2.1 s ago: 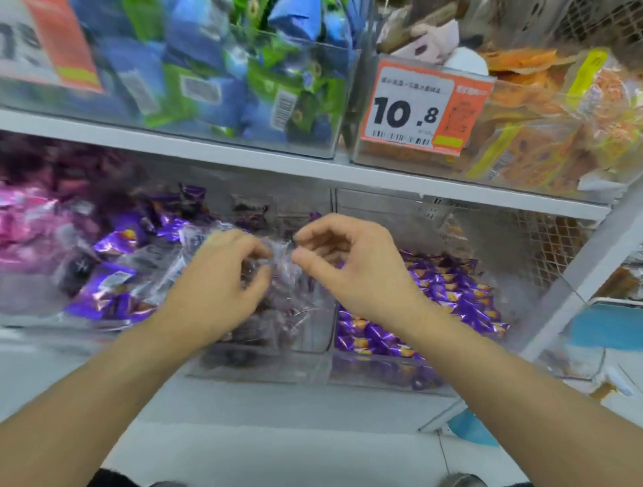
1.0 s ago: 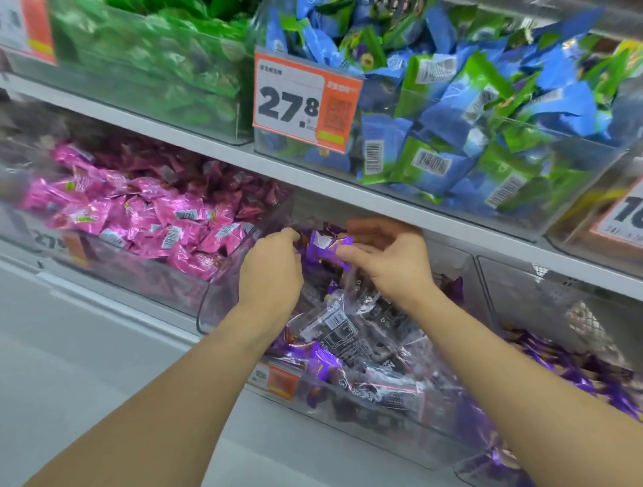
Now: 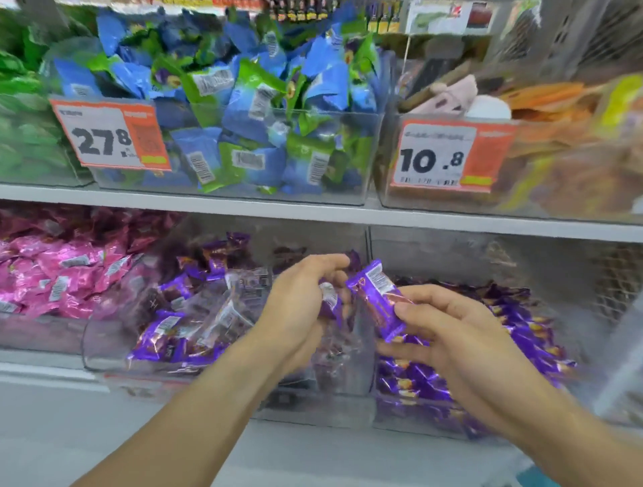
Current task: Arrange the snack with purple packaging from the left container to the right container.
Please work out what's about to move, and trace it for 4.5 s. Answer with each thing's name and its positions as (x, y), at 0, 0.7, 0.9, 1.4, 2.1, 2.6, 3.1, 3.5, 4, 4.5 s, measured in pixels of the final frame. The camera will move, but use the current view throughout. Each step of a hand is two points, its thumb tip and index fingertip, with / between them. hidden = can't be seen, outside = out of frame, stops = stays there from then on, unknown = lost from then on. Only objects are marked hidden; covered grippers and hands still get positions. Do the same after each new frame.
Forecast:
purple snack packet: (378, 298) (587, 314) (589, 309) (548, 289) (527, 289) (500, 293) (559, 332) (626, 327) (573, 362) (571, 377)
purple snack packet: (330, 300) (496, 316) (496, 305) (472, 307) (462, 307) (508, 311) (564, 348) (621, 342) hidden hidden
left hand: (339, 266)/(351, 264) (495, 309)/(480, 313) (503, 290)/(487, 304) (498, 292)/(482, 295) (456, 282)/(468, 296) (503, 296)/(494, 300) (557, 355)/(554, 327) (561, 371)/(562, 329) (546, 419)/(547, 401) (538, 412)/(540, 401)
right hand: (396, 309)/(385, 303) (563, 313)/(552, 316) (571, 306)/(566, 311) (514, 308)/(528, 286) (512, 309)/(525, 289) (490, 324)/(508, 299) (542, 371)/(519, 305) (602, 355)/(601, 314) (583, 383)/(554, 347) (590, 403)/(552, 362)

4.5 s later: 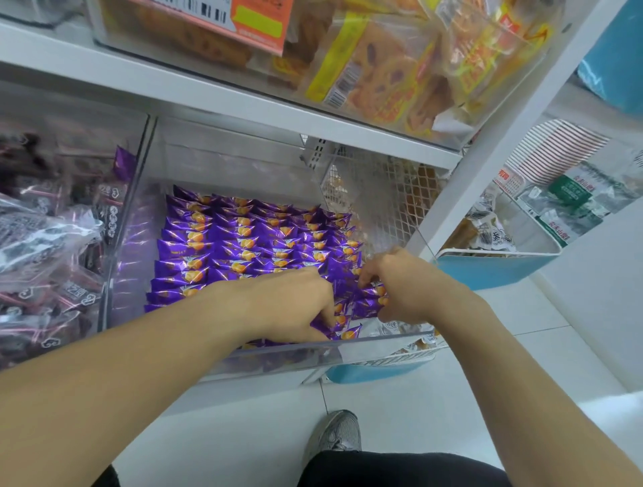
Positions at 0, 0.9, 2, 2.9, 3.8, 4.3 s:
purple snack packet: (364, 298) (354, 308) hidden hidden hidden hidden
purple snack packet: hidden hidden outside outside (211, 242) (342, 260)
purple snack packet: hidden hidden outside outside (134, 269) (285, 255)
left hand: (332, 334)/(338, 322) (329, 334)/(329, 327) outside outside (165, 211)/(207, 233) (262, 189)/(310, 247)
right hand: (376, 317)/(355, 284) (360, 323)/(357, 289) outside outside (228, 235)/(251, 240) (342, 233)/(341, 232)

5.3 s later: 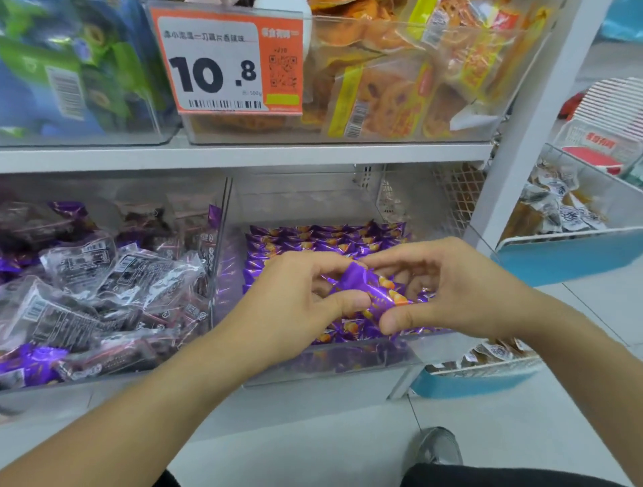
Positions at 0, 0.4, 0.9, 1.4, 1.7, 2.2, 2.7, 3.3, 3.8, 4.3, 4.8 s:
purple snack packet: (370, 288) (417, 275) (437, 305) (433, 320) (433, 322) (418, 324) (415, 325) (419, 324) (416, 323) hidden hidden
purple snack packet: (387, 304) (441, 286) hidden hidden hidden hidden hidden hidden hidden hidden hidden
left hand: (370, 302)/(376, 280) (412, 287)/(418, 265) (402, 328)/(393, 324) (390, 329)/(386, 336) (387, 330)/(383, 337) (398, 333)/(398, 333) (394, 333)/(396, 337) (392, 324)/(391, 322) (392, 327)/(392, 326) (204, 260)/(206, 270) outside
right hand: (380, 331)/(354, 267) (420, 305)/(405, 268) (462, 321)/(432, 296) (456, 319)/(425, 311) (460, 320)/(422, 315) (434, 325)/(418, 318) (434, 326)/(420, 321) (436, 320)/(416, 316) (432, 324)/(422, 319) (244, 269)/(237, 266) (36, 211)/(57, 205)

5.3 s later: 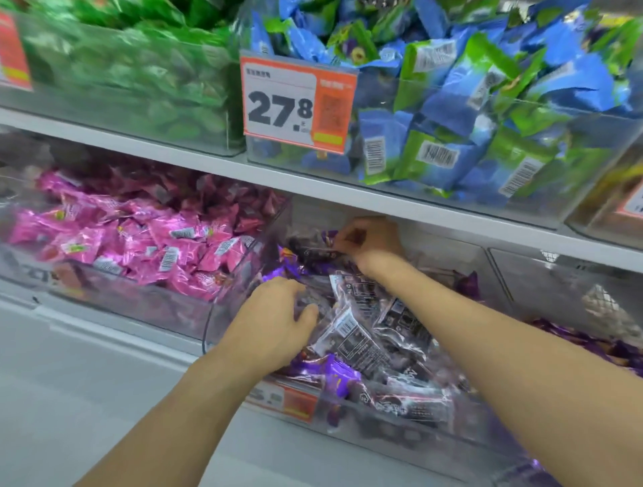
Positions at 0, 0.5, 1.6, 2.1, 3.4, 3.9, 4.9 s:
purple snack packet: (328, 240) (323, 243) (371, 273) (499, 334) outside outside outside
purple snack packet: (284, 269) (294, 265) hidden (468, 311) outside outside outside
left hand: (314, 299)/(305, 282) (302, 271)/(286, 247) (310, 262)/(315, 261) (457, 309)/(470, 306) outside outside outside
right hand: (339, 249)/(337, 243) (325, 245)/(327, 237) (386, 264)/(383, 264) (519, 319)/(483, 318) outside outside outside

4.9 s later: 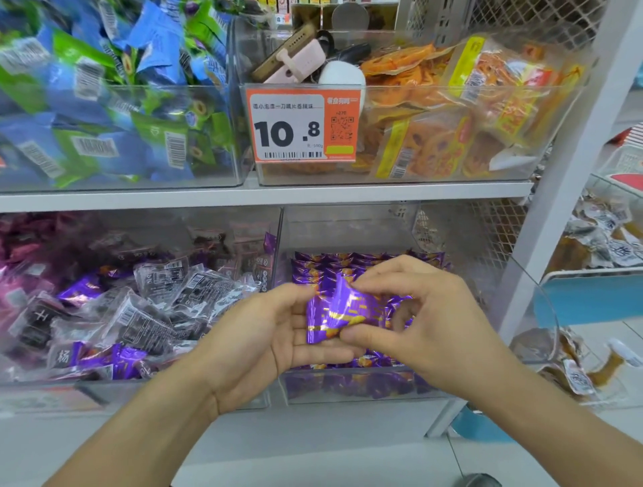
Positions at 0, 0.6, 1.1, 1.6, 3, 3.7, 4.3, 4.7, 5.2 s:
purple snack packet: (349, 304) (339, 318) (311, 300) (312, 246) (304, 253) hidden hidden hidden hidden
purple snack packet: (320, 321) (352, 327) hidden hidden hidden hidden hidden hidden hidden
purple snack packet: (269, 242) (269, 242) (269, 242) (269, 242) (269, 242) (269, 242) (164, 285) (121, 303) (158, 282)
purple snack packet: (80, 290) (80, 290) (80, 290) (80, 290) (80, 290) (80, 290) (80, 290) (94, 289) (152, 288)
left hand: (324, 293)/(353, 311) (342, 337)/(352, 324) (317, 316)/(300, 284) (281, 302)/(275, 273) (277, 300)/(273, 276) (234, 296)/(234, 283) (87, 305)/(122, 285) (64, 291)/(76, 266) (79, 272)/(88, 268)
right hand: (342, 338)/(345, 291) (350, 345)/(339, 285) (320, 329)/(315, 297) (302, 262)/(304, 239) (308, 265)/(308, 250) (261, 247)/(273, 234) (187, 288)/(181, 283) (141, 300)/(130, 293) (165, 272)/(161, 274)

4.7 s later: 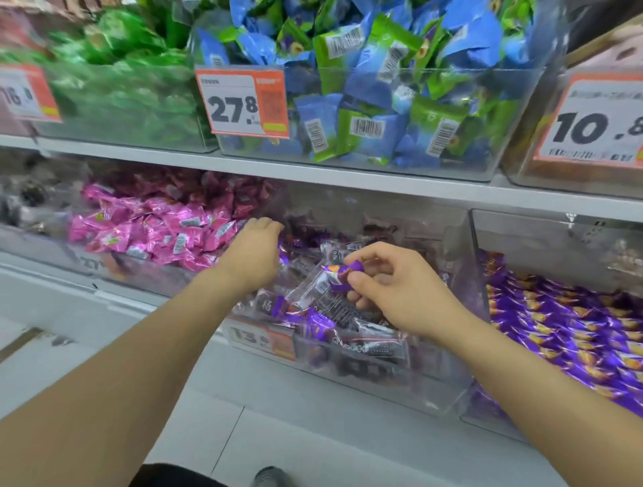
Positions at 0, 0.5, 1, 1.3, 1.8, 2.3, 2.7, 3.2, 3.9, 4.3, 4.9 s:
purple snack packet: (342, 275) (369, 264) (514, 276) (580, 266) (572, 302) (561, 290) (549, 299) (492, 283) stops
purple snack packet: (282, 253) (346, 265) (455, 287) (482, 271) (494, 301) (519, 309) (540, 314) hidden hidden hidden hidden
left hand: (270, 250)/(278, 230) (286, 237)/(291, 235) (462, 254)/(453, 266) (513, 286)/(503, 245) (531, 304)/(532, 278) (535, 287)/(534, 278) (539, 297)/(528, 248) (509, 311)/(497, 260) (511, 314)/(496, 263) (513, 314)/(496, 261) (473, 309)/(469, 279)
right hand: (353, 276)/(347, 268) (374, 255)/(368, 256) (502, 272)/(494, 270) (577, 274)/(565, 256) (544, 323)/(563, 284) (563, 314)/(573, 283) (535, 327)/(534, 282) (484, 297)/(491, 267) (488, 287)/(493, 273) (486, 293)/(492, 276) (496, 270)/(503, 261)

